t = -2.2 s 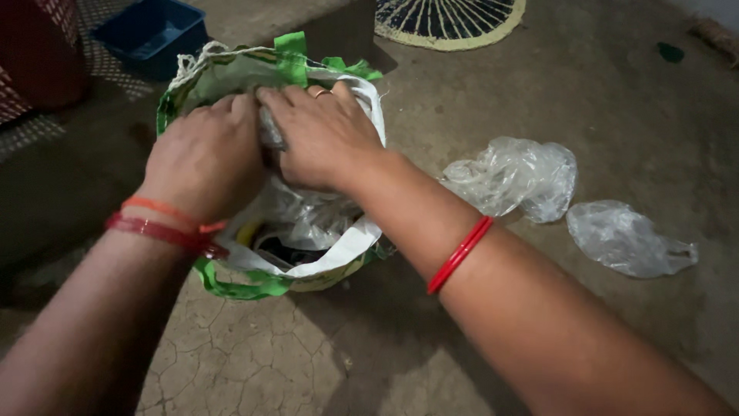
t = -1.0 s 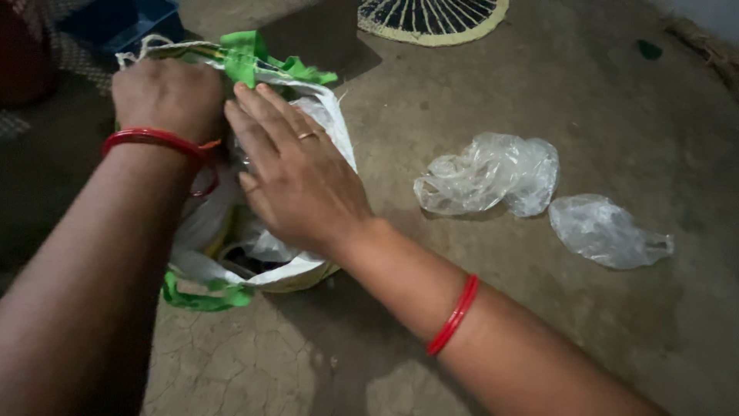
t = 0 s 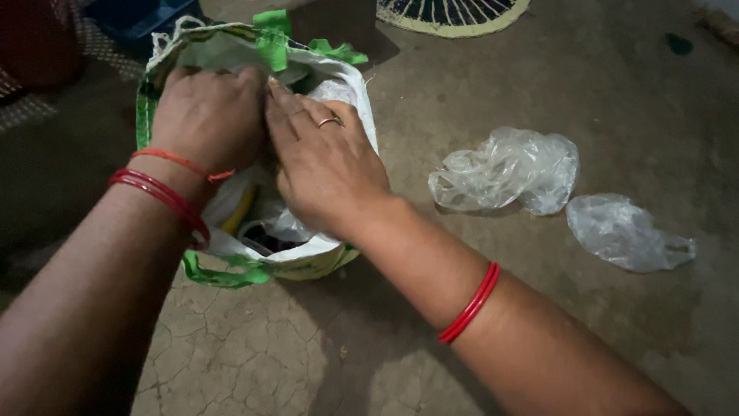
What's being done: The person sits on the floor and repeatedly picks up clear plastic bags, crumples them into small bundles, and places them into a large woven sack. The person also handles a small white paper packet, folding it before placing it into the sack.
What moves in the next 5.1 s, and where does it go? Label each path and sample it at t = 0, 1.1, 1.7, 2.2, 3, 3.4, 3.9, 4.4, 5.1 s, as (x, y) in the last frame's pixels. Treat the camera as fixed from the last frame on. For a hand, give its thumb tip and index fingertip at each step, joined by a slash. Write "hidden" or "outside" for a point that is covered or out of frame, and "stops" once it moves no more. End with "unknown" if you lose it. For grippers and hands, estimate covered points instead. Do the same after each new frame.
crumpled clear plastic bag: hidden (274, 97) (302, 103) (279, 93) (255, 93) (258, 93) (255, 93) (270, 93) (274, 95)
left hand: (257, 106)/(249, 94) (254, 100)/(253, 72) (304, 84)/(268, 63) (289, 96)/(258, 67) (288, 144)/(282, 100) (290, 154)/(279, 97) (281, 151)/(281, 98) (291, 172)/(297, 106) (308, 176)/(310, 110)
right hand: (288, 168)/(274, 98) (280, 205)/(286, 159) (274, 208)/(280, 156) (287, 208)/(292, 154) (288, 211)/(293, 180) (285, 214)/(290, 187) (289, 222)/(299, 162) (293, 224)/(305, 185) (294, 226)/(311, 189)

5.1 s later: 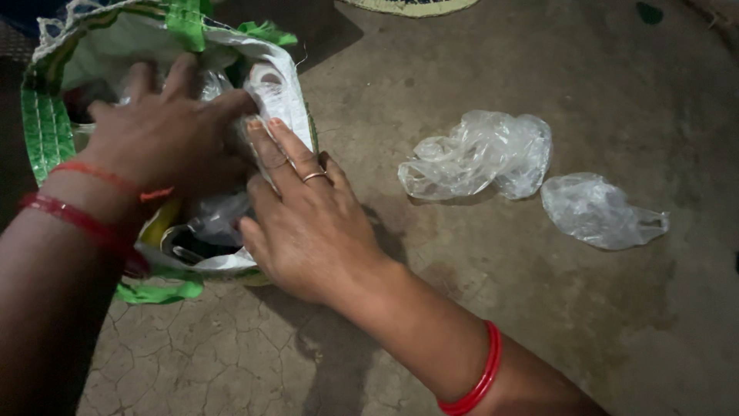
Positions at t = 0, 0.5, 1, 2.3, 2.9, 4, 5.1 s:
crumpled clear plastic bag: (211, 86) (209, 85) (155, 90) (217, 108) (222, 113) (174, 113) (174, 113)
large clear plastic bag: (460, 157) (460, 157) (460, 157) (460, 157) (460, 157) (460, 157) (459, 188)
left hand: (259, 172)/(257, 101) (245, 173)/(251, 100) (253, 154)/(256, 102) (239, 173)/(217, 84) (231, 170)/(201, 79) (469, 252)/(480, 195) (429, 271)/(436, 218)
right hand: (241, 229)/(260, 186) (246, 227)/(264, 195) (245, 226)/(269, 199) (248, 227)/(256, 185) (273, 244)/(258, 193) (459, 218)/(452, 209) (455, 247)/(449, 226)

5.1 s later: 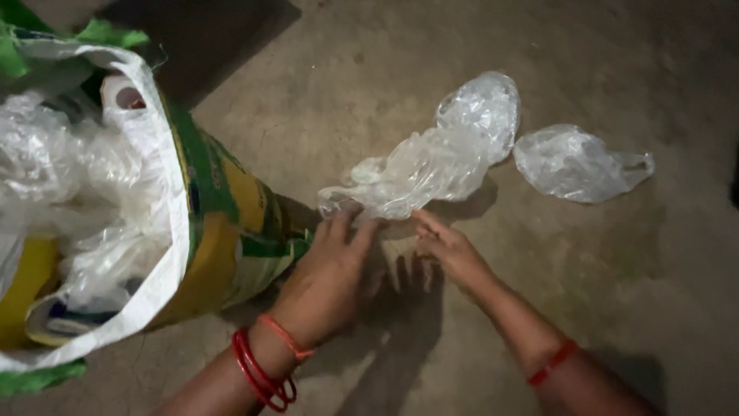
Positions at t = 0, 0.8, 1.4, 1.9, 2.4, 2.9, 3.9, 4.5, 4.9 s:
large clear plastic bag: (413, 173) (401, 225) (410, 273) (385, 265) (297, 214) (126, 135) (91, 247) (114, 248) (107, 248)
left hand: (380, 277)/(380, 217) (356, 264)/(347, 218) (429, 315)/(392, 224) (350, 313)/(348, 269) (203, 285)/(178, 198) (42, 349)/outside (40, 368)/(25, 346) (39, 338)/(30, 339) (47, 346)/(47, 339)
right hand: (421, 237)/(416, 213) (398, 321)/(417, 239) (411, 293)/(435, 234) (375, 321)/(386, 214) (282, 307)/(277, 219) (66, 211)/(40, 116) (98, 309)/(80, 286) (160, 271)/(114, 275) (156, 278)/(119, 290)

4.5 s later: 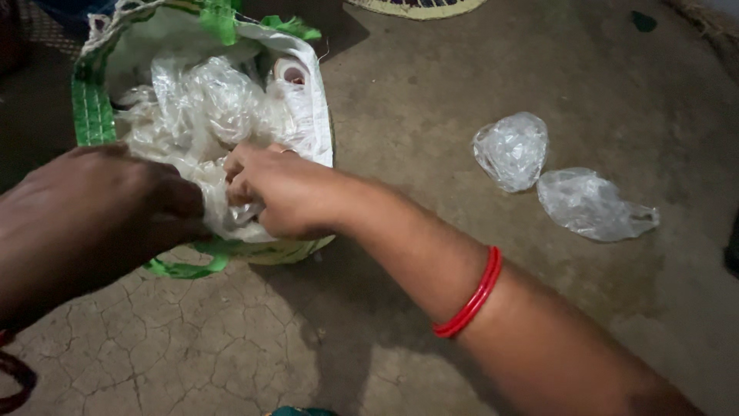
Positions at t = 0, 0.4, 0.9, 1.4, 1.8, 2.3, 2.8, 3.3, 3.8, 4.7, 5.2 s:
large clear plastic bag: (217, 194) (217, 189) (224, 195) (228, 206) (230, 214) (234, 200) (241, 206) (236, 203) (230, 195) (247, 208) (239, 218)
left hand: (197, 240)/(184, 242) (198, 249)/(192, 245) (221, 259)/(236, 252) (221, 221)/(225, 221) (232, 188)/(219, 176) (214, 172)/(207, 164) (216, 187)/(202, 179) (214, 177)/(210, 176) (212, 161)/(214, 154) (236, 184)/(273, 99) (249, 210)/(274, 111)
right hand: (275, 212)/(238, 209) (279, 214)/(245, 220) (260, 236)/(237, 200) (233, 224)/(224, 213) (263, 223)/(272, 225) (272, 231)/(251, 216) (266, 221)/(237, 206) (280, 247)/(272, 248) (266, 232)/(252, 224) (271, 235)/(269, 230) (270, 244)/(259, 228)

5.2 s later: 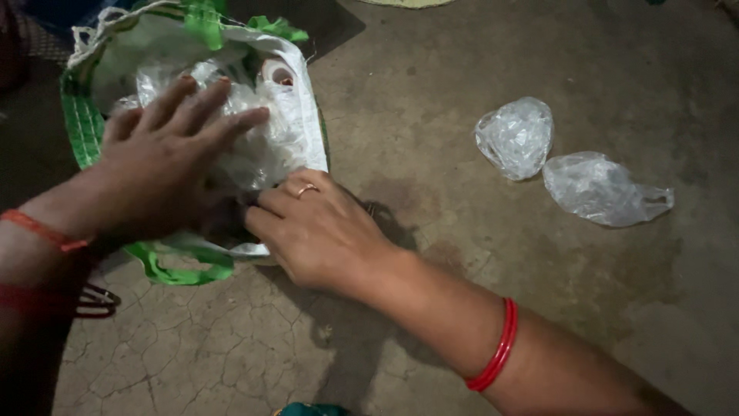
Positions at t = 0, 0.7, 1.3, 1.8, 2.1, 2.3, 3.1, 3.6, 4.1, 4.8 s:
left hand: (247, 208)/(266, 109) (268, 208)/(270, 100) (272, 163)/(262, 77) (300, 153)/(288, 79) (296, 150)/(288, 76) (300, 154)/(282, 76) (296, 157)/(283, 75) (301, 162)/(291, 73) (465, 191)/(491, 146) (475, 224)/(476, 206)
right hand: (268, 239)/(257, 224) (303, 254)/(269, 197) (317, 148)/(318, 121) (318, 139)/(332, 146) (315, 147)/(329, 155) (309, 143)/(328, 149) (289, 44)/(305, 72) (394, 178)/(396, 179) (468, 245)/(468, 246) (496, 238)/(494, 234)

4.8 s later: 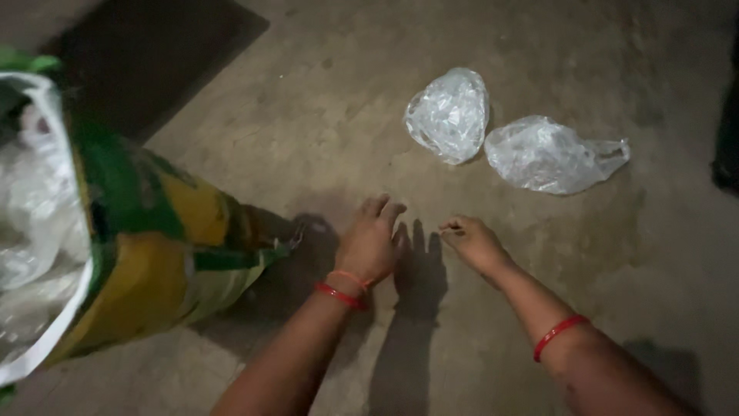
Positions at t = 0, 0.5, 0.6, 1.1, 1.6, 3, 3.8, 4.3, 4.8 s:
small clear plastic bag: (448, 114) (448, 114) (440, 119) (444, 124) (429, 191) (378, 325) (365, 189) (292, 254) (282, 241)
left hand: (402, 228)/(402, 206) (403, 215)/(402, 185) (403, 214)/(402, 184) (398, 214)/(397, 185) (380, 234)/(380, 205) (365, 306)/(361, 261) (352, 207)/(337, 160) (269, 250)/(266, 229) (278, 241)/(261, 193)
right hand: (442, 234)/(441, 228) (439, 195)/(439, 177) (437, 189)/(438, 167) (436, 204)/(445, 185) (437, 267)/(440, 246) (420, 327)/(410, 303) (386, 177)/(370, 157) (323, 262)/(302, 231) (263, 245)/(263, 197)

